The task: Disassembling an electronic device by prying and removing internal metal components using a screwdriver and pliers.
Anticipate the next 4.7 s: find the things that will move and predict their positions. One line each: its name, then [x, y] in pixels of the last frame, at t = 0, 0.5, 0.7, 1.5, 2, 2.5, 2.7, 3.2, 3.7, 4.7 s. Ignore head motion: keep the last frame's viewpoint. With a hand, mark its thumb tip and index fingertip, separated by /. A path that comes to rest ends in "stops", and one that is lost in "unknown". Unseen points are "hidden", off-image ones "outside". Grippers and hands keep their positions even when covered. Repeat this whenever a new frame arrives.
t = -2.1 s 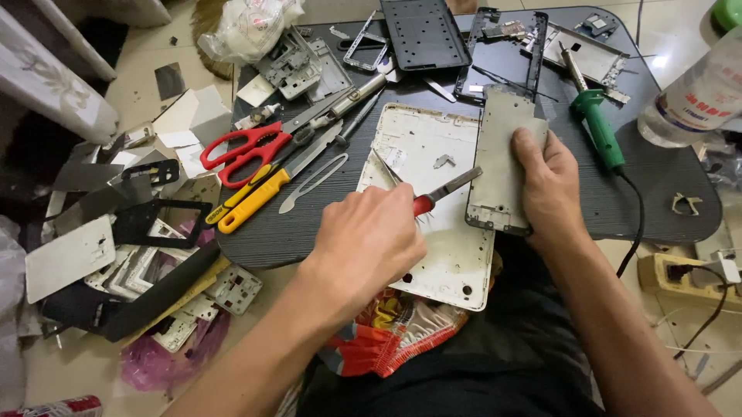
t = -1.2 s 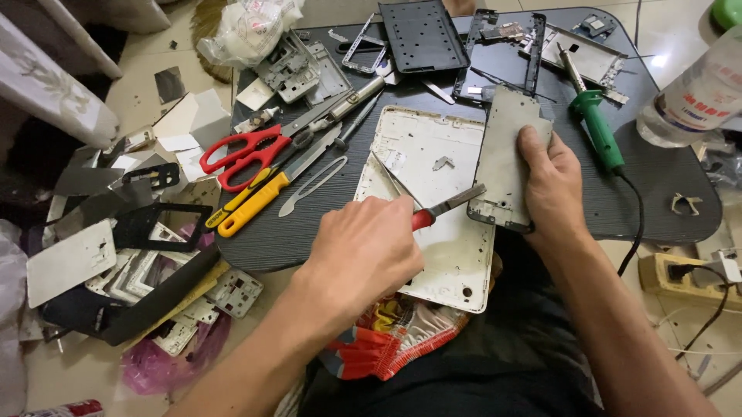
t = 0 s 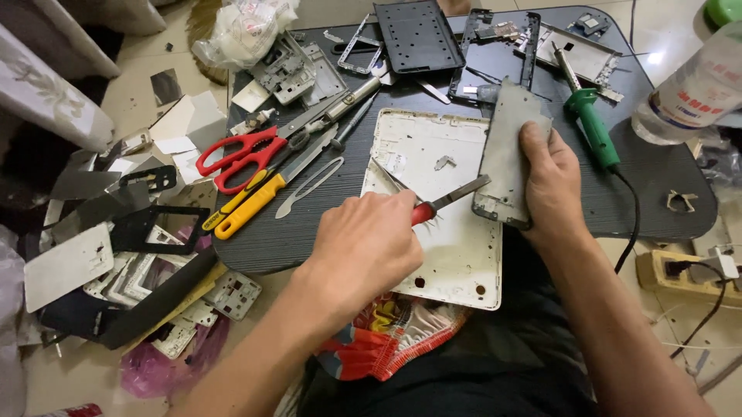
red and black handled pliers: [427, 210] [428, 208] [425, 204] [356, 130] [340, 162] stops
thin black cable: hidden hidden hidden hidden [469, 148] [468, 143] [468, 143] [468, 143] [465, 146] [413, 172]
left hand: [388, 238]/[399, 229] [389, 237]/[402, 236] [387, 235]/[398, 231] [380, 161]/[358, 134] [464, 196]/[461, 191] [468, 188]/[463, 189] [471, 184]/[465, 189] [473, 183]/[470, 187] [473, 174]/[475, 183] [451, 174]/[455, 185]
right hand: [525, 120]/[519, 137] [529, 118]/[521, 135] [530, 118]/[522, 130] [522, 123]/[513, 134] [515, 122]/[510, 135] [518, 118]/[511, 135] [519, 118]/[512, 136] [513, 118]/[507, 136] [517, 118]/[505, 131] [525, 114]/[514, 133]

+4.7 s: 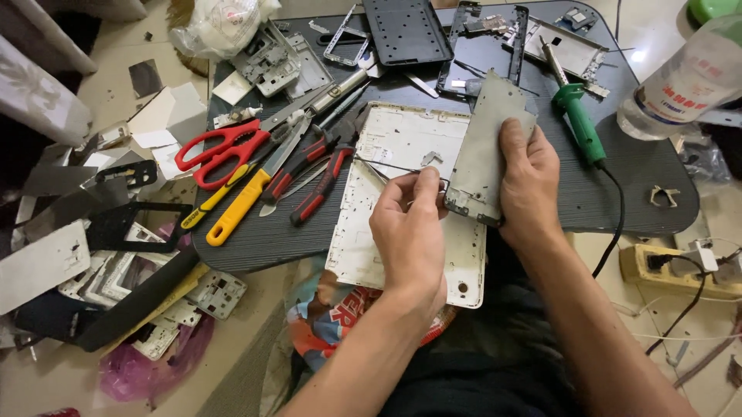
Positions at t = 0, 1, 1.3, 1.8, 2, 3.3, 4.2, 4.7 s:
gray metal phone midframe: [488, 149] [502, 128] [511, 124] [523, 124] [518, 124] [524, 125] [523, 125] [533, 121]
red and black handled pliers: [322, 158] [327, 151] [318, 138] [393, 185] [403, 189] [427, 201] [420, 205] [443, 222]
thin black cable: [397, 168] [428, 128] [436, 121] [442, 126] [437, 133] [447, 145] [446, 140] [488, 142]
left hand: [434, 170]/[440, 182] [341, 178]/[307, 148] [323, 161]/[313, 163] [355, 209]/[364, 201] [362, 208]/[371, 200] [382, 223]/[389, 229] [371, 225]/[383, 226] [405, 236]/[408, 243]
right hand: [508, 109]/[498, 127] [516, 113]/[522, 102] [523, 112]/[538, 109] [545, 108]/[550, 99] [539, 110]/[545, 97] [554, 111]/[544, 119] [553, 111]/[549, 116] [560, 109]/[545, 114]

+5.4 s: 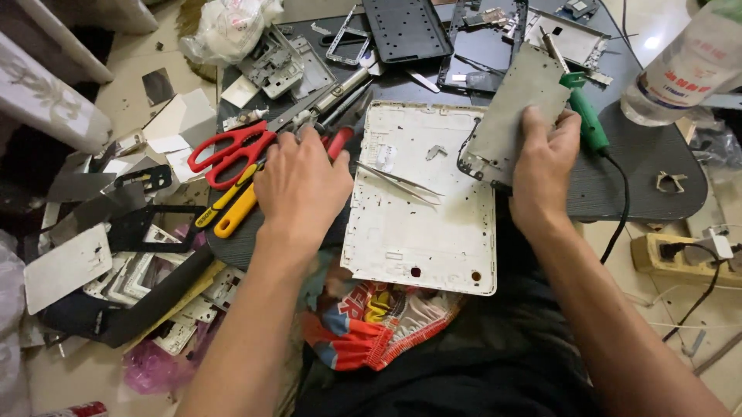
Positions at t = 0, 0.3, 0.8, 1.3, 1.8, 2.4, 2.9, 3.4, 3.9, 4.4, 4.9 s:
gray metal phone midframe: [515, 119] [507, 123] [513, 120] [519, 115] [513, 117] [492, 160] [493, 124] [494, 133] [498, 135] [491, 138] [485, 143]
red and black handled pliers: [335, 141] [319, 162] stops
thin black cable: [466, 141] [454, 151] [460, 151] [415, 115] hidden hidden hidden hidden hidden hidden hidden
left hand: [344, 157]/[316, 151] [361, 160]/[339, 140] [466, 163]/[454, 162] [418, 137]/[419, 143] [405, 105]/[409, 105] [452, 140]/[431, 128] [490, 166]/[472, 176] [505, 191]/[489, 176] [515, 195]/[494, 175] [480, 177]/[476, 187] [451, 189]/[449, 195]
right hand: [526, 103]/[533, 112] [519, 115]/[530, 118] [517, 108]/[529, 109] [544, 107]/[542, 113] [528, 100]/[497, 111] [508, 99]/[446, 155] [513, 110]/[502, 116] [515, 108]/[506, 105] [518, 106]/[500, 112] [510, 109]/[504, 103] [511, 112]/[524, 95]

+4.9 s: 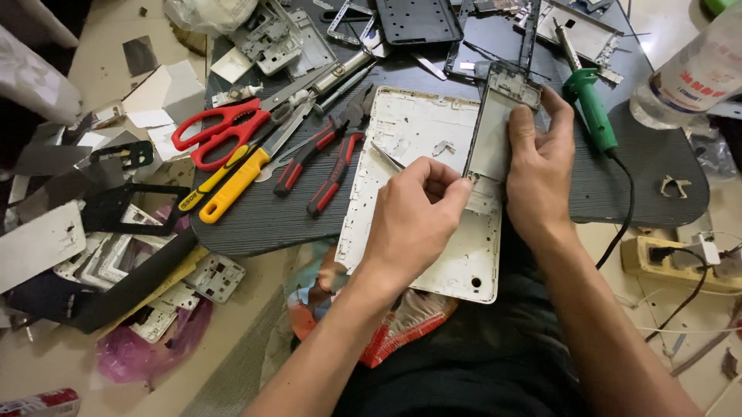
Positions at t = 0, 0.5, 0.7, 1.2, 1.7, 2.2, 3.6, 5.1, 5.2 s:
gray metal phone midframe: [500, 137] [497, 139] [499, 138] [552, 89] [473, 157] [478, 175] [507, 192] [508, 118] [502, 124]
left hand: [464, 184]/[459, 190] [458, 186]/[454, 192] [457, 185]/[453, 190] [450, 140]/[451, 155] [443, 173]/[447, 159] [444, 183]/[453, 173] [510, 208]/[501, 205] [409, 143]/[409, 138] [417, 122]/[416, 109]
right hand: [527, 106]/[541, 88] [525, 107]/[546, 87] [523, 112]/[545, 96] [572, 91]/[597, 84] [541, 156]/[559, 117] [498, 126]/[505, 114] [527, 119]/[507, 135] [525, 98]/[506, 99] [519, 101]/[502, 102]

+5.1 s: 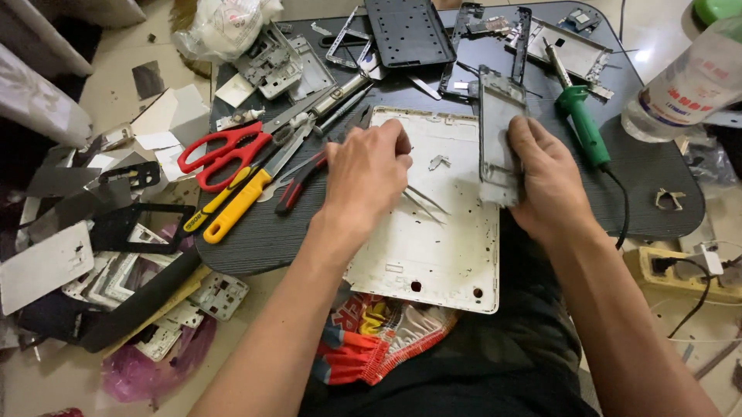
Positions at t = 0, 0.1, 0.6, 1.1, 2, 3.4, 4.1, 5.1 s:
gray metal phone midframe: [501, 137] [495, 142] [506, 137] [496, 143] [490, 146] [486, 148] stops
small thin metal pry blade: hidden hidden hidden [471, 149] [476, 155] [469, 163] stops
left hand: [406, 162]/[405, 157] [412, 142]/[411, 130] [446, 152]/[445, 135] [473, 155]/[476, 138] [484, 168]/[487, 177] [482, 192]/[488, 202] [474, 186]/[483, 198] [472, 188]/[474, 201]
right hand: [516, 118]/[499, 119] [510, 121]/[494, 121] [515, 114]/[498, 113] [501, 119]/[486, 131] [497, 124]/[484, 124] stops

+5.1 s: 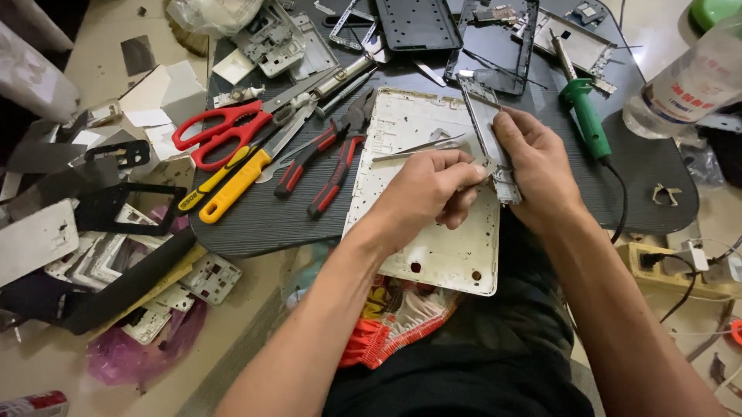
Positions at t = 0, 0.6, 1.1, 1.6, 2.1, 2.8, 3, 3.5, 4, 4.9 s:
small thin metal pry blade: [475, 151] [477, 149] [472, 146] [467, 152] [468, 146] [469, 145] [469, 146] [468, 150] [463, 148] [454, 159]
left hand: [480, 174]/[482, 187] [481, 167]/[488, 180] [469, 157]/[480, 170] [475, 162]/[480, 173] [471, 159]/[481, 167] [478, 158]/[483, 170] [474, 154]/[482, 164] [473, 158]/[480, 171] [465, 152]/[475, 164] [461, 165]/[469, 172]
right hand: [503, 111]/[493, 108] [504, 112]/[494, 110] [503, 109]/[490, 108] [501, 110]/[489, 109] [500, 110]/[489, 109] [501, 111]/[491, 110] [498, 113]/[489, 110] [500, 115]/[492, 110] [500, 117]/[495, 110] [509, 113]/[512, 99]

